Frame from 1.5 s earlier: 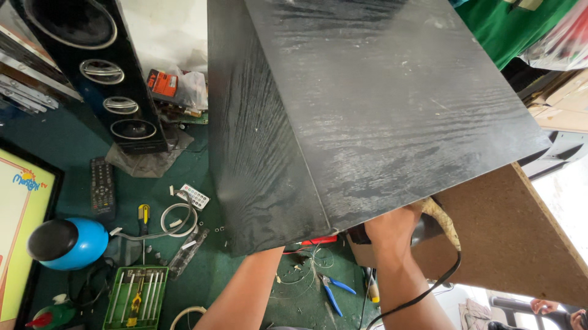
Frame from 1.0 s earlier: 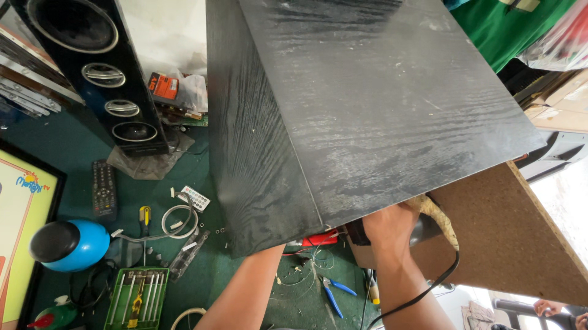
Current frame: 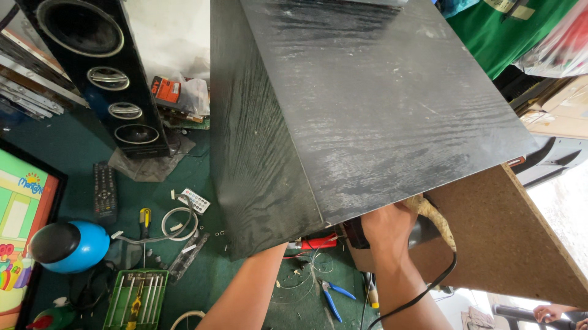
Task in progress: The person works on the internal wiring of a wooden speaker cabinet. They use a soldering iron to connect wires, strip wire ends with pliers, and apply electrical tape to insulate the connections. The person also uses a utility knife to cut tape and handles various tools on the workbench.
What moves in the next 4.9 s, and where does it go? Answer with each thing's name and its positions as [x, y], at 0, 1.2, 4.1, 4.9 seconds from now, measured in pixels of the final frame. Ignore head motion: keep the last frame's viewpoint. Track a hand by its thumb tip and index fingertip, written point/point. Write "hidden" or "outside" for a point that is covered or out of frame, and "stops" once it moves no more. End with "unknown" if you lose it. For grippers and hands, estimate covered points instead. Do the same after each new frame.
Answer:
left hand: [286, 195]/[287, 191] [273, 194]/[281, 183] [318, 193]/[306, 181] [322, 186]/[316, 185]
right hand: [379, 197]/[378, 187] [371, 187]/[375, 200] unknown

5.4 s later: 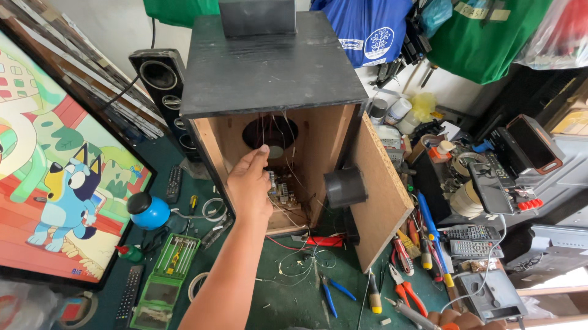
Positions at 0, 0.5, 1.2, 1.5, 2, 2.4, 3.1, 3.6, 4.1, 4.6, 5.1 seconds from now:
orange-handled soldering iron: hidden hidden [451, 255] [472, 272] [484, 295] [486, 301] [492, 307] outside outside [492, 317] [489, 315]
long gray wire lead: [264, 138] [264, 162] [244, 239] [262, 250] [249, 251] [251, 249] hidden hidden hidden hidden hidden
thin white speaker wire: [290, 165] [290, 165] [290, 165] [290, 165] [290, 165] [290, 165] [290, 165] [291, 169] [290, 184] [280, 168] [275, 159]
left hand: [265, 154]/[267, 156] [269, 191]/[274, 185] [254, 294]/[256, 292] [270, 280]/[272, 278] [252, 274]/[259, 272] [252, 277]/[249, 267] [259, 253]/[258, 248] [282, 137]/[282, 134] [280, 156]/[285, 160] [277, 159]/[282, 161] [279, 169]/[281, 165]

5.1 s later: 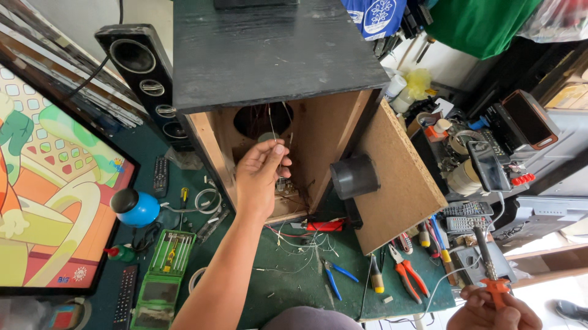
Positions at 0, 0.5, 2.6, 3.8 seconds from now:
thin white speaker wire: [275, 142] [294, 162] stops
left hand: [282, 154]/[283, 149] [285, 151]/[272, 138] [220, 308]/[216, 305] [246, 312]/[249, 315]
right hand: [512, 310]/[511, 303] [515, 311]/[512, 302] [384, 182]/[383, 154] [285, 296]/[286, 294]

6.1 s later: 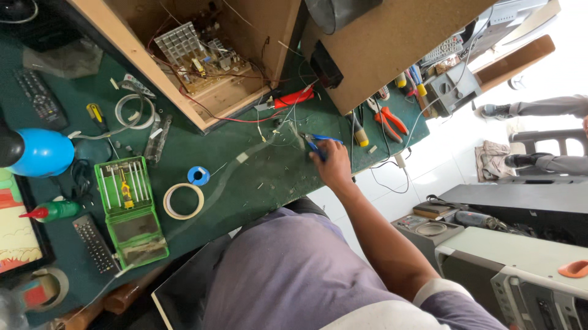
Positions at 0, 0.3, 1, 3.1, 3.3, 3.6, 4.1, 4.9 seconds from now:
blue-handled cutting pliers: [316, 144] [328, 141] [335, 168] hidden hidden hidden hidden hidden
thin white wire with connector: hidden [216, 155] [264, 213] hidden [325, 130] [325, 126] [248, 46] [229, 63]
right hand: [309, 159]/[318, 150] [330, 157]/[332, 151] [341, 183]/[327, 187] unknown

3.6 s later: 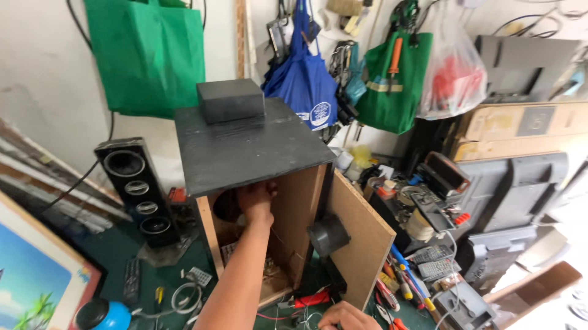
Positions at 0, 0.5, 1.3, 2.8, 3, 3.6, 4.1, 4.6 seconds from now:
thin white wire with connector: [310, 321] [272, 266] [255, 273] [264, 271] [264, 271] [255, 265] [252, 267] [251, 269]
left hand: [266, 185]/[264, 178] [270, 191]/[272, 189] [276, 196]/[277, 198] [284, 200]/[286, 192] [283, 199]/[286, 192] [275, 195]/[278, 189] [276, 197]/[284, 202] [275, 198]/[283, 203]
right hand: [321, 322]/outside [300, 237]/[297, 233] [286, 198]/[286, 199] [294, 203]/[294, 204] [297, 199]/[295, 204] [292, 201]/[292, 202] [292, 205]/[283, 199] [283, 203]/[283, 199]

